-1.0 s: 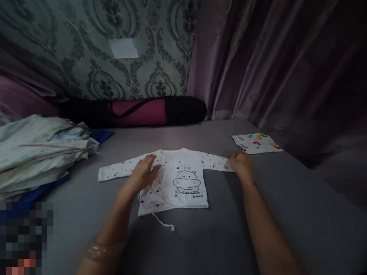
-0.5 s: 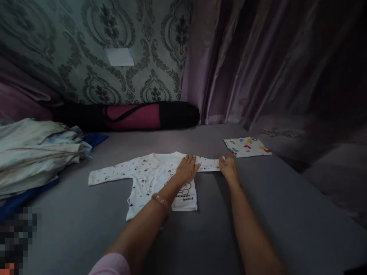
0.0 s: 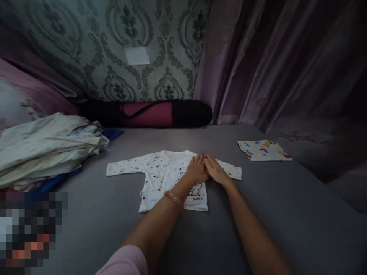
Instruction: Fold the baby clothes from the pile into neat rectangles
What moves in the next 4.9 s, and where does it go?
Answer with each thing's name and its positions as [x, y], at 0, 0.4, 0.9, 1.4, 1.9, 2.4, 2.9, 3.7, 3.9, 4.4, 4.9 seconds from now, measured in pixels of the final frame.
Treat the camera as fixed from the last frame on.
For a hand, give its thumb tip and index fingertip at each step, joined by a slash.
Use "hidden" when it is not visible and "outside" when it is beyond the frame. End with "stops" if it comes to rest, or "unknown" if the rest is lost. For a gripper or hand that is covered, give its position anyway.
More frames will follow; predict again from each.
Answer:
left hand: [209, 172]/[205, 158] [213, 171]/[205, 157] [143, 156]/[140, 151] [108, 164]/[110, 165] [107, 158]/[110, 162] [106, 163]/[102, 163] [143, 161]/[140, 157] [156, 168]/[157, 159] [158, 170]/[157, 162] [157, 170]/[157, 162] [176, 172]/[178, 162]
right hand: [207, 160]/[207, 154] [222, 170]/[228, 165] [208, 160]/[211, 155] [141, 162]/[146, 153] [139, 163]/[147, 153] [140, 164]/[147, 153] [143, 166]/[147, 154] [158, 163]/[160, 154] [170, 157]/[174, 149] [198, 153]/[198, 149] [232, 167]/[233, 169]

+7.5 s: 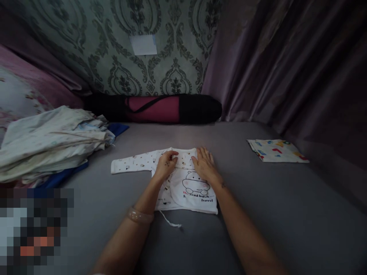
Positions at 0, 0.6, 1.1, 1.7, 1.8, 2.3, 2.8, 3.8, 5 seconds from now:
white baby shirt with hippo print: [185, 180] [185, 179] [181, 180] [181, 180] [179, 180] [180, 182] [179, 179] [175, 182] [183, 181]
left hand: [176, 158]/[178, 155] [172, 160]/[176, 156] [177, 160]/[178, 152] [131, 155]/[129, 156] [118, 158]/[113, 162] [121, 164]/[117, 166] [118, 159]/[115, 162] [154, 139]/[150, 144] [165, 159]/[168, 150]
right hand: [193, 157]/[197, 149] [192, 160]/[197, 151] [191, 159]/[195, 149] [179, 169]/[180, 158] [179, 168]/[179, 157] [172, 173]/[172, 163] [151, 165]/[156, 154] [184, 150]/[179, 153] [193, 157]/[193, 155]

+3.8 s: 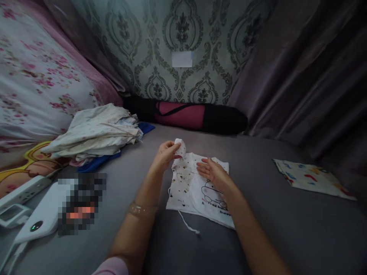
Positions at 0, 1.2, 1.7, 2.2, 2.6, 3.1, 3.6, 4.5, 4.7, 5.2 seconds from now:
left hand: [183, 143]/[178, 146] [186, 163]/[190, 155] [188, 165]/[187, 157] [195, 167]/[198, 157] [198, 168]/[192, 158] [199, 166]/[191, 155] [200, 167]/[193, 157] [175, 151]/[173, 149] [174, 151]/[172, 149] [190, 171]/[193, 160]
right hand: [208, 157]/[201, 159] [214, 167]/[213, 164] [218, 171]/[218, 167] [199, 172]/[196, 161] [203, 172]/[206, 162] [212, 169]/[217, 159] [210, 169]/[215, 159] [188, 165]/[192, 156] [178, 164]/[183, 155] [198, 183]/[198, 168]

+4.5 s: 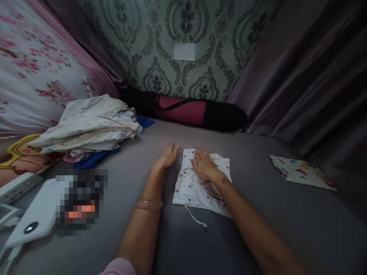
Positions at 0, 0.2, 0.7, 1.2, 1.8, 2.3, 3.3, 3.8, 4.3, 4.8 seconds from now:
white baby shirt with hippo print: [203, 181] [203, 181] [203, 181] [203, 181] [209, 183] [209, 184] [210, 177] [208, 166] [205, 165] [206, 163]
left hand: [178, 146]/[175, 144] [178, 147]/[174, 144] [193, 166]/[196, 156] [193, 202]/[197, 187] [188, 228]/[190, 228] [185, 187]/[192, 180] [185, 179]/[189, 176] [189, 156]/[190, 156] [189, 153]/[187, 159] [188, 152]/[186, 150]
right hand: [192, 160]/[195, 152] [182, 160]/[185, 150] [203, 178]/[202, 163] [195, 217]/[195, 193] outside/[214, 252] [250, 225]/[235, 214] [242, 197]/[231, 190] [234, 168]/[229, 166] [228, 165]/[227, 164] [229, 161]/[229, 161]

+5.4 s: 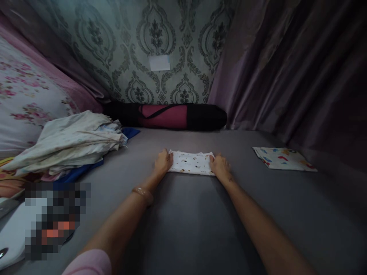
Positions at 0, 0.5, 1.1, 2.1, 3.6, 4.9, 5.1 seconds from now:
left hand: [172, 153]/[168, 155] [171, 158]/[169, 161] [171, 156]/[168, 156] [185, 164]/[182, 155] [171, 166]/[170, 159] [169, 163]/[170, 156] [166, 160]/[167, 154]
right hand: [212, 156]/[216, 158] [207, 159]/[212, 160] [210, 157]/[214, 159] [189, 166]/[188, 157] [200, 160]/[202, 153] [175, 161]/[176, 153] [171, 163]/[173, 154]

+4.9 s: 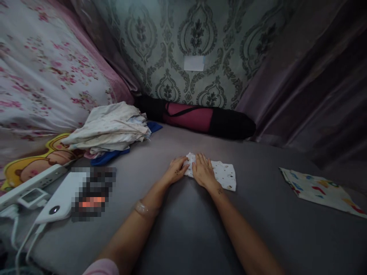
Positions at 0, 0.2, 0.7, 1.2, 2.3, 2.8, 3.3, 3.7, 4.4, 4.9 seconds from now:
left hand: [188, 166]/[189, 159] [185, 162]/[186, 156] [181, 157]/[182, 154] [188, 163]/[190, 158] [218, 173]/[210, 162] [234, 179]/[226, 168] [228, 172]/[223, 164] [209, 169]/[208, 163] stops
right hand: [194, 166]/[196, 157] [190, 166]/[192, 158] [183, 165]/[186, 156] [205, 169]/[207, 159] [245, 190]/[249, 182] [248, 190]/[250, 183] [241, 190]/[239, 186] [229, 176]/[230, 182] [230, 171]/[232, 168] [221, 164]/[220, 162]

